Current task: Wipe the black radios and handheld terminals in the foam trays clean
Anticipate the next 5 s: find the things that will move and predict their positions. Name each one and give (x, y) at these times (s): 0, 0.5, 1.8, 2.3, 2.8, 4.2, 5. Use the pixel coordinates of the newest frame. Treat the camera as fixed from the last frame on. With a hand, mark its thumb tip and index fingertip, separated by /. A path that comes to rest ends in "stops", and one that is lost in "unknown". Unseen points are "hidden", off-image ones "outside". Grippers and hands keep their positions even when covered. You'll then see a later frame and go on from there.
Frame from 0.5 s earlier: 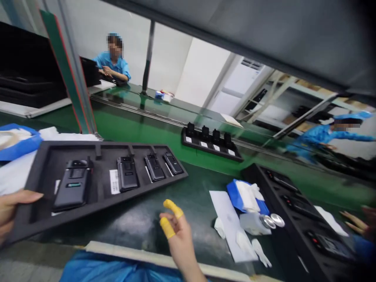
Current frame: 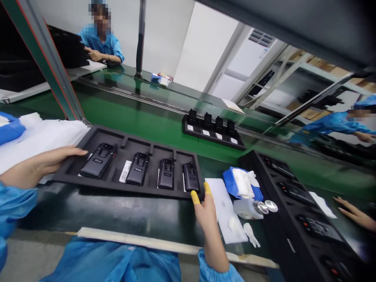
black foam tray: (134, 164) (154, 162) (145, 170) stops
black handheld radio: (190, 177) (190, 177) (182, 168) (184, 176) (184, 172) (182, 175) (174, 184)
black handheld radio: (166, 173) (166, 173) (159, 165) (161, 165) (163, 165) (158, 163) (157, 178)
left hand: (88, 149)/(88, 157) (124, 149)/(121, 138) (161, 162)/(166, 167) (164, 182)/(158, 158) (166, 180)/(160, 158) (158, 152)/(162, 161) (151, 162)/(167, 175)
right hand: (195, 192)/(204, 184) (194, 194)/(202, 186) (178, 177)/(185, 171) (181, 183)/(192, 169) (175, 182)/(190, 168) (195, 169)/(187, 168) (178, 179)/(168, 184)

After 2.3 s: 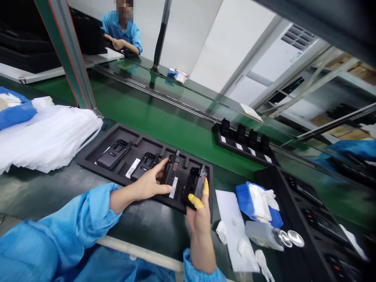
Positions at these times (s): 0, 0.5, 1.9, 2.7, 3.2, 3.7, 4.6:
black handheld radio: (197, 186) (197, 182) (194, 184) (184, 194) stops
black handheld radio: (171, 169) (174, 168) (169, 168) (165, 183) (163, 185) (161, 187) (163, 181)
left hand: (173, 190)/(167, 160) (175, 187)/(170, 160) (170, 154)/(173, 165) (160, 163)/(176, 180) (157, 167)/(172, 186) (154, 167)/(171, 186) (159, 166)/(175, 174)
right hand: (192, 193)/(205, 177) (185, 190)/(202, 176) (210, 180)/(200, 177) (189, 188)/(177, 192) (185, 191)/(172, 195) unknown

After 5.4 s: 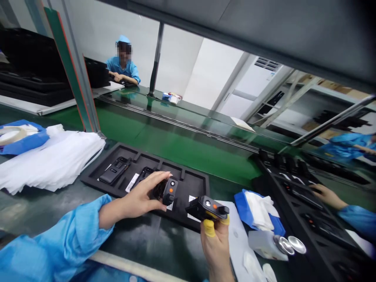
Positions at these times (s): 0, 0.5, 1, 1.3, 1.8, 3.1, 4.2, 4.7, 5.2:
black handheld radio: (207, 209) (201, 179) (194, 179) (196, 184) stops
black handheld radio: (167, 190) (174, 166) (173, 171) (173, 174) stops
black handheld radio: (143, 176) (143, 176) (143, 176) (143, 176) (132, 178) (140, 171) (140, 177) (137, 178) (139, 182)
black handheld radio: (115, 170) (115, 170) (115, 170) (115, 170) (112, 169) (116, 165) (110, 167) (105, 168) (114, 172)
left hand: (167, 209)/(171, 174) (181, 172)/(176, 156) (177, 168)/(172, 158) (131, 169)/(129, 160) (124, 172)/(121, 164) (128, 184)/(125, 160) (112, 162)/(128, 168) (112, 162)/(123, 168) (116, 163)/(131, 170)
right hand: (206, 218)/(214, 205) (206, 174)/(208, 172) (198, 175)/(202, 171) (160, 186)/(166, 176) (132, 186)/(146, 178) (137, 184)/(152, 171) (152, 176)/(142, 175) (149, 178)/(147, 176) (148, 175)/(138, 183)

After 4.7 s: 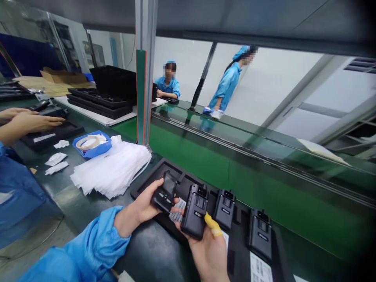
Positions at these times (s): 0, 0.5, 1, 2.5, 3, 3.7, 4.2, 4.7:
black handheld radio: (195, 211) (198, 217) (199, 218) (202, 211) (193, 186) (197, 185) stops
black handheld radio: (165, 193) (171, 197) (173, 199) (167, 195) (171, 167) (178, 176) stops
left hand: (163, 180)/(174, 190) (166, 181)/(180, 192) (167, 183)/(182, 191) (176, 207)/(171, 181) (178, 168)/(173, 158) (188, 234)/(188, 217) unknown
right hand: (206, 213)/(200, 205) (204, 207)/(191, 214) (206, 207)/(191, 215) (200, 220)/(209, 205) (194, 178)/(194, 178) (219, 225)/(217, 213) outside outside

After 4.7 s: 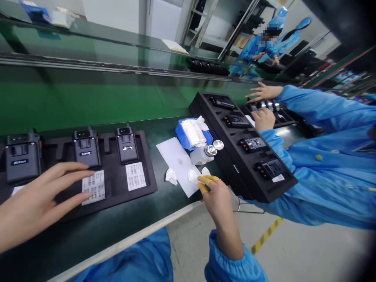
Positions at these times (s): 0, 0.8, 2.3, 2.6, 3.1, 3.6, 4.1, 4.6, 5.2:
black handheld radio: (126, 144) (130, 143) (93, 205) (95, 205) (93, 205) (96, 207) (93, 204) stops
crumpled white wipe: (194, 175) (198, 171) (105, 191) (105, 189) (102, 188) (112, 184) (109, 178) (101, 182) (137, 173)
left hand: (95, 190)/(103, 173) (141, 145)/(128, 120) (75, 226)/(88, 189) (74, 226)/(87, 189) (75, 226)/(85, 190) (79, 224)/(87, 192) (76, 225)/(84, 191) (77, 223)/(86, 191) (74, 224)/(84, 190)
right hand: (203, 184)/(199, 178) (207, 169)/(203, 163) (101, 205)/(79, 210) (100, 204)/(76, 209) (97, 202)/(78, 206) (106, 200)/(83, 202) (101, 195)/(79, 193) (91, 203)/(70, 199) (139, 188)/(130, 190)

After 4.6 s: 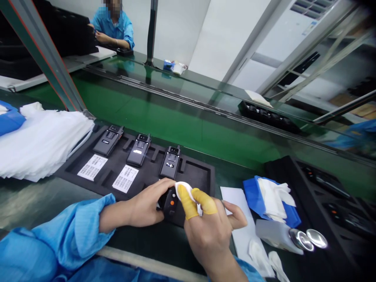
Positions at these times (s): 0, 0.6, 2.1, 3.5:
black handheld radio: (170, 202) (169, 199) (198, 172) (198, 172)
black handheld radio: (170, 162) (170, 162) (170, 164) (163, 198)
crumpled white wipe: (184, 189) (203, 197) (224, 203) (178, 190)
left hand: (162, 210)/(182, 192) (161, 210)/(180, 190) (182, 163)/(176, 137) (158, 207)/(173, 188)
right hand: (195, 208)/(180, 194) (213, 216)/(203, 211) (228, 211)/(225, 202) (190, 204)/(174, 198)

